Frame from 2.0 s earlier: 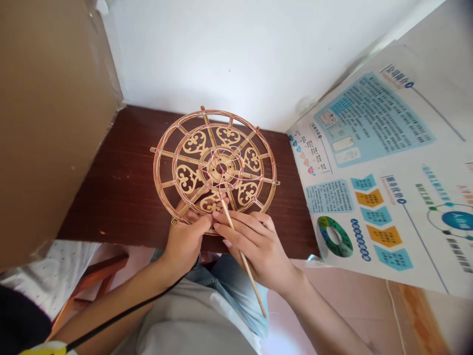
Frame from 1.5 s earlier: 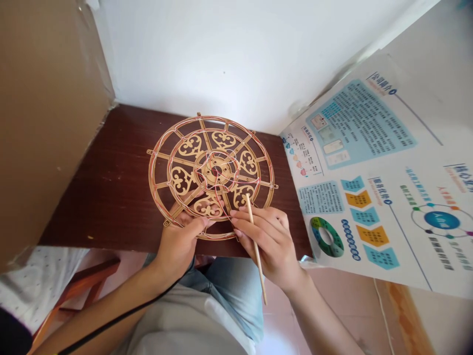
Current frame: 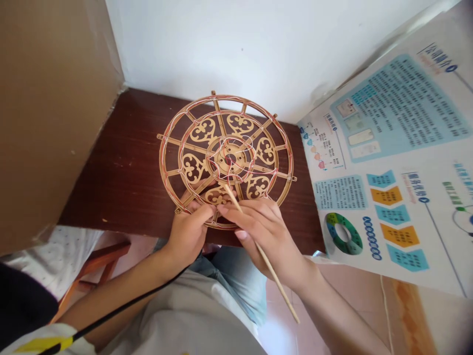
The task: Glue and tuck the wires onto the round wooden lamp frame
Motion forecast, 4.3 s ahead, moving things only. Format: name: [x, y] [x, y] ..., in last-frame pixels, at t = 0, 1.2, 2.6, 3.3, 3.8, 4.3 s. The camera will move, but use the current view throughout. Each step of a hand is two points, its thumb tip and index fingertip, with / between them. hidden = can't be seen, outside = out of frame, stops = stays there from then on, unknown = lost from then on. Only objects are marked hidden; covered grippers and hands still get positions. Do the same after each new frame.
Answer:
thin wooden stick: [259, 248] [321, 243] [290, 274] [296, 261] [320, 244] [315, 264]
left hand: [221, 203]/[213, 195] [224, 205]/[211, 176] [217, 208]/[206, 207] [216, 202]/[211, 202] [217, 204]/[214, 192] [215, 202]/[210, 197]
right hand: [239, 231]/[219, 210] [232, 222]/[224, 219] [216, 230]/[219, 235] [222, 227]/[221, 232] [241, 220]/[229, 220] [243, 230]/[229, 223]

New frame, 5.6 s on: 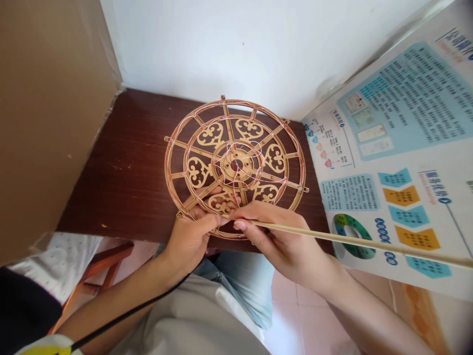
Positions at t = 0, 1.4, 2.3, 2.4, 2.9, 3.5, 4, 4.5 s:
round wooden lamp frame with wires: [236, 165] [241, 168] [240, 167] [239, 167] [238, 167] [238, 167] [239, 167] [243, 172]
thin wooden stick: [340, 239] [326, 234] [331, 234] [340, 244] [296, 267] [280, 264] [275, 262] [283, 255]
left hand: [230, 218]/[224, 188] [229, 213]/[220, 184] [226, 209]/[219, 193] [226, 208]/[218, 201] [225, 209]/[216, 182] [224, 208]/[215, 184] [225, 210]/[217, 186] [227, 212]/[222, 201]
right hand: [236, 226]/[229, 225] [238, 225]/[232, 229] [239, 227]/[234, 235] [244, 230]/[236, 236] [267, 244]/[258, 232] [251, 244]/[245, 237] [251, 243]/[244, 236] [247, 263]/[244, 233]

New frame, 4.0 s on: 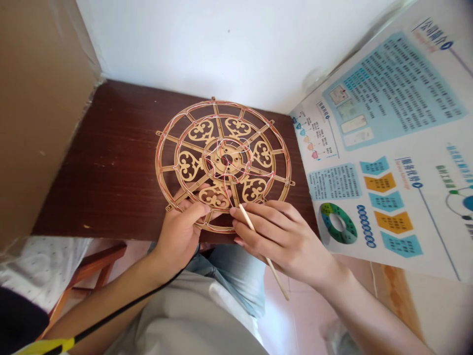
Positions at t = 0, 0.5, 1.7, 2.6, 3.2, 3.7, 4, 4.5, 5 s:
round wooden lamp frame with wires: [227, 160] [231, 164] [231, 165] [236, 168] stops
thin wooden stick: [264, 251] [271, 244] [282, 250] [277, 239] [279, 238] [282, 237] [281, 239] [282, 246] [291, 234]
left hand: [214, 203]/[206, 179] [216, 205]/[211, 194] [218, 205]/[214, 179] [222, 206]/[216, 185] [224, 209]/[219, 188] [225, 209]/[220, 182] [222, 210]/[216, 182] stops
right hand: [241, 234]/[234, 228] [236, 254]/[233, 225] [248, 258]/[237, 223] [243, 245]/[239, 213] [245, 253]/[235, 211] [249, 246]/[240, 208] [248, 238]/[239, 206] [246, 239]/[237, 207] [256, 217]/[245, 195]

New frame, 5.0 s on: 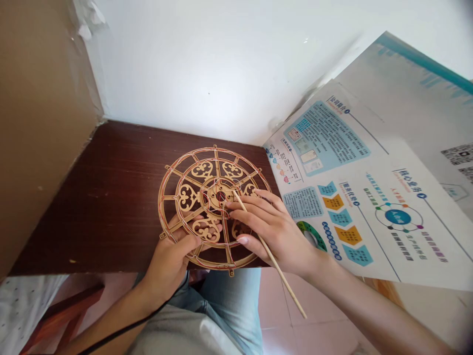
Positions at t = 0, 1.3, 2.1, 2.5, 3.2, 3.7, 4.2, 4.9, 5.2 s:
round wooden lamp frame with wires: [220, 196] [222, 198] [177, 163] [189, 174] [196, 171] [206, 180] [208, 186] [216, 192] [218, 195]
thin wooden stick: [269, 252] [265, 238] [254, 173] [261, 188] stops
left hand: [206, 234]/[203, 209] [209, 235]/[205, 209] [159, 202]/[155, 184] [152, 188]/[162, 185] [188, 204]/[191, 192] [166, 194]/[190, 193] [172, 198]/[191, 201] [187, 210]/[198, 203] [176, 198]/[201, 204]
right hand: [237, 238]/[228, 218] [238, 230]/[225, 212] [243, 172]/[250, 154] [238, 183]/[225, 183] unknown

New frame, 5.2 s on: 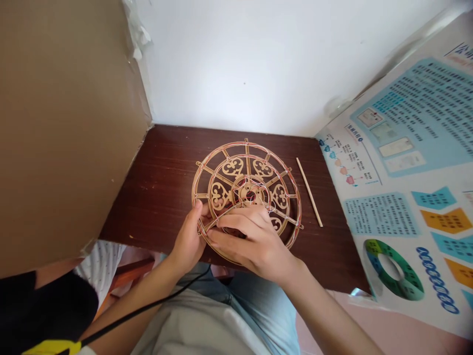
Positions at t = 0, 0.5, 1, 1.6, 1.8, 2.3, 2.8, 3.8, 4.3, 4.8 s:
round wooden lamp frame with wires: [250, 196] [249, 196] [249, 196] [249, 195] [250, 196] [254, 195] [258, 199] stops
right hand: [219, 242]/[210, 237] [214, 243]/[206, 233] [217, 242]/[209, 234] [218, 243]/[208, 236] [215, 241]/[208, 235] [216, 236]/[213, 235] [223, 238]/[217, 236] [232, 239]/[221, 228] stops

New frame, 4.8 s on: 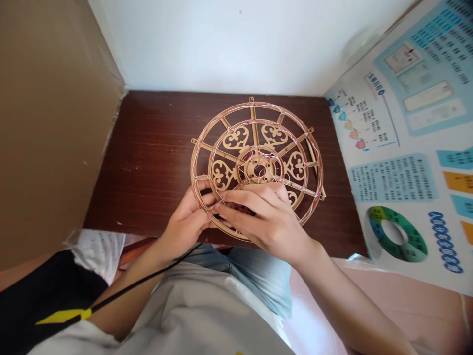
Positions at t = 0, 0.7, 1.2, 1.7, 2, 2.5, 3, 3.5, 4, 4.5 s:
round wooden lamp frame with wires: [259, 171] [260, 174] [260, 173] [261, 174] [259, 175] [256, 177] stops
left hand: [219, 213]/[219, 184] [216, 212]/[219, 185] [221, 203]/[218, 185] [222, 204]/[216, 187] [226, 202]/[215, 187] [228, 204]/[214, 190] [224, 202]/[211, 190] stops
right hand: [229, 218]/[215, 209] [229, 218]/[217, 209] [232, 219]/[219, 210] [231, 216]/[229, 208] [233, 216]/[229, 205] [233, 215]/[226, 202] [235, 212]/[230, 202] [233, 214]/[228, 202] stops

